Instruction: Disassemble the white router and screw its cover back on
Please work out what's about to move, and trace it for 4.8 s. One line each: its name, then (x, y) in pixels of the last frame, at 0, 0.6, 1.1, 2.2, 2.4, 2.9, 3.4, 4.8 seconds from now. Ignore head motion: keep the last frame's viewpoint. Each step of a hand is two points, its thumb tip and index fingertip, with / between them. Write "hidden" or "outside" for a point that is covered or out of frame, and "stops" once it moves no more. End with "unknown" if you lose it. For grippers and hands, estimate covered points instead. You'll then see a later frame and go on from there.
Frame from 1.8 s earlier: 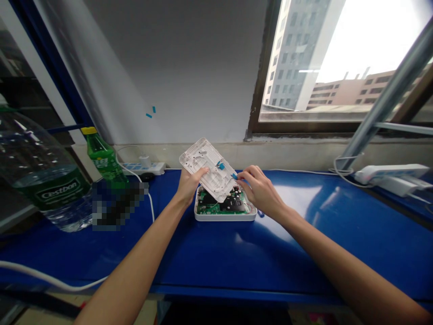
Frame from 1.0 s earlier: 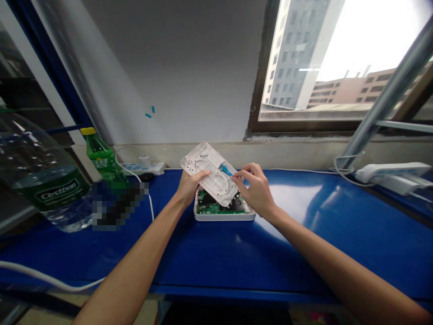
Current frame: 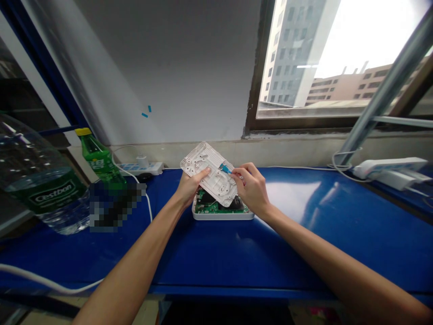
white router cover: (210, 173) (206, 165) (211, 165) (221, 196) (222, 196) (222, 198) (221, 198) (230, 184)
white router body with circuit board: (223, 205) (223, 205) (223, 205) (223, 205) (223, 205) (222, 214) (220, 214) (230, 172)
left hand: (214, 169)/(210, 160) (210, 164)/(205, 155) (196, 162)/(195, 154) (206, 179)/(209, 177) (208, 182)/(210, 184) (210, 183)/(211, 184) (209, 182)/(206, 178) (217, 174)/(216, 165)
right hand: (234, 174)/(231, 175) (232, 172)/(231, 164) (236, 173)/(231, 167) (237, 219)/(225, 179) (238, 220)/(225, 183) (238, 222)/(226, 188) (236, 223)/(224, 190) (240, 176)/(241, 164)

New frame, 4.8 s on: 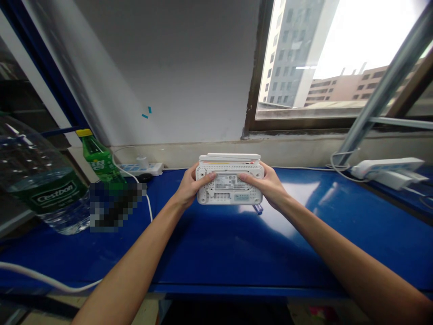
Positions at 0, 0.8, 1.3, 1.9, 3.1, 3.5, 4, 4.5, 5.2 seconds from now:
white router cover: (229, 183) (228, 171) (215, 179) (217, 192) stops
white router body with circuit board: (229, 172) (228, 181) (217, 190) (217, 206) (220, 209) stops
purple screwdriver handle: (258, 208) (258, 208) (258, 208) (257, 200) (247, 180) (249, 172) (240, 179) (242, 181) (262, 174)
metal screwdriver shaft: hidden hidden hidden (243, 186) (201, 165) (217, 175) (220, 181) (224, 182) (239, 174)
left hand: (217, 174)/(216, 165) (218, 178)/(213, 160) (206, 167)/(203, 167) (207, 182)/(200, 179) (203, 160)/(207, 163) (216, 177)/(221, 173) (225, 184)/(228, 178) (228, 187)/(230, 184) (220, 173)/(219, 169)
right hand: (239, 176)/(241, 164) (241, 171)/(237, 168) (249, 167)/(243, 180) (253, 195)/(248, 190) (236, 181)/(236, 179) (242, 175)/(239, 170) (237, 182)/(234, 177) (237, 184)/(235, 180) (251, 178)/(248, 177)

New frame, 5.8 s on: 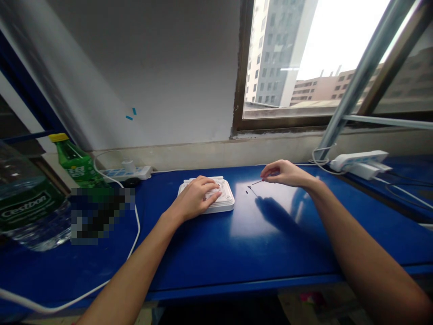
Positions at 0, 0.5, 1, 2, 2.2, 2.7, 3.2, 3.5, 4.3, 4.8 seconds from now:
purple screwdriver handle: (271, 177) (268, 177) (268, 177) (254, 173) (250, 176) stops
metal screwdriver shaft: (256, 182) (254, 182) (254, 182) (237, 178) (233, 181) stops
small black screw: (249, 187) (249, 187) (248, 186) (229, 180) (227, 183) (225, 185) stops
left hand: (221, 194)/(222, 189) (221, 194)/(223, 191) (221, 195)/(223, 191) (218, 213)/(215, 179) (219, 216)/(216, 179) (218, 215)/(216, 180) (226, 211)/(224, 188) (227, 205)/(225, 186) (229, 206)/(224, 181) (228, 210)/(225, 183)
right hand: (265, 180)/(262, 179) (263, 181)/(259, 180) (263, 180)/(260, 180) (247, 176)/(245, 176) (243, 180)/(240, 179) stops

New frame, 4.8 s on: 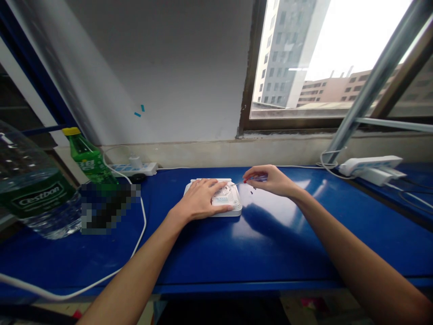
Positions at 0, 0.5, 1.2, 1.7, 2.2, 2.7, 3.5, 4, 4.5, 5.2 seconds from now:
purple screwdriver handle: (255, 178) (234, 172) stops
metal screwdriver shaft: (237, 183) (231, 184) (228, 186) (231, 183) stops
left hand: (233, 209)/(230, 183) (231, 215)/(224, 178) (227, 215)/(222, 181) stops
right hand: (248, 183)/(244, 180) (237, 178)/(233, 181) (230, 163)/(225, 156) (233, 164)/(226, 158) (227, 167)/(223, 162) (229, 166)/(226, 161) (229, 166)/(226, 162) (232, 165)/(227, 160) (233, 164)/(225, 158) (228, 167)/(225, 163)

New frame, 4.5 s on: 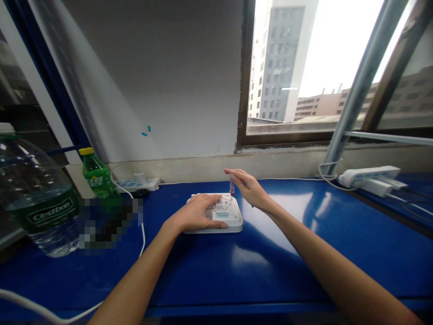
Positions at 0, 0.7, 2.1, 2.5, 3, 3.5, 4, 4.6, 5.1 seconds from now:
purple screwdriver handle: (232, 185) (233, 186) (232, 186) (231, 184) (229, 185) (231, 181) (244, 172) (254, 177) (244, 180)
metal screwdriver shaft: (231, 199) (231, 199) (230, 198) (229, 198) (230, 197) (230, 195) (242, 192) (253, 197) (240, 200)
small black screw: (253, 203) (253, 203) (253, 203) (253, 203) (253, 203) (253, 203) (253, 203) (252, 208) (237, 208)
left hand: (227, 228)/(223, 197) (227, 228)/(223, 197) (227, 228)/(223, 198) (226, 229)/(223, 198) (224, 230)/(221, 196) (226, 228)/(220, 198) (226, 228)/(222, 199) (228, 230)/(223, 198) (233, 219)/(222, 193)
right hand: (231, 178)/(224, 173) (226, 181)/(224, 177) (228, 188)/(225, 180) (228, 191)/(225, 187) (232, 195)/(233, 194) (225, 189)/(227, 183) (237, 179)/(242, 178) (246, 184)/(253, 182) (237, 188)/(240, 185)

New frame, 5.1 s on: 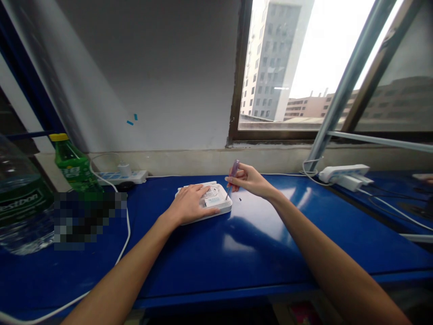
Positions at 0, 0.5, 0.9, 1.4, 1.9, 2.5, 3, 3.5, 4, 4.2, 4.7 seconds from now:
purple screwdriver handle: (234, 172) (230, 183) (228, 180) (228, 186) (230, 186) (225, 187) stops
metal screwdriver shaft: (229, 192) (226, 197) (225, 197) (226, 202) stops
left hand: (221, 211)/(212, 186) (221, 211)/(212, 187) (212, 216)/(210, 189) stops
right hand: (227, 181)/(230, 177) (220, 193)/(219, 173) (221, 179)/(219, 170) (223, 180)/(219, 175) (222, 181)/(220, 177) (226, 180)/(216, 171) (227, 180)/(217, 173) (229, 179)/(222, 175) (225, 181)/(218, 174) stops

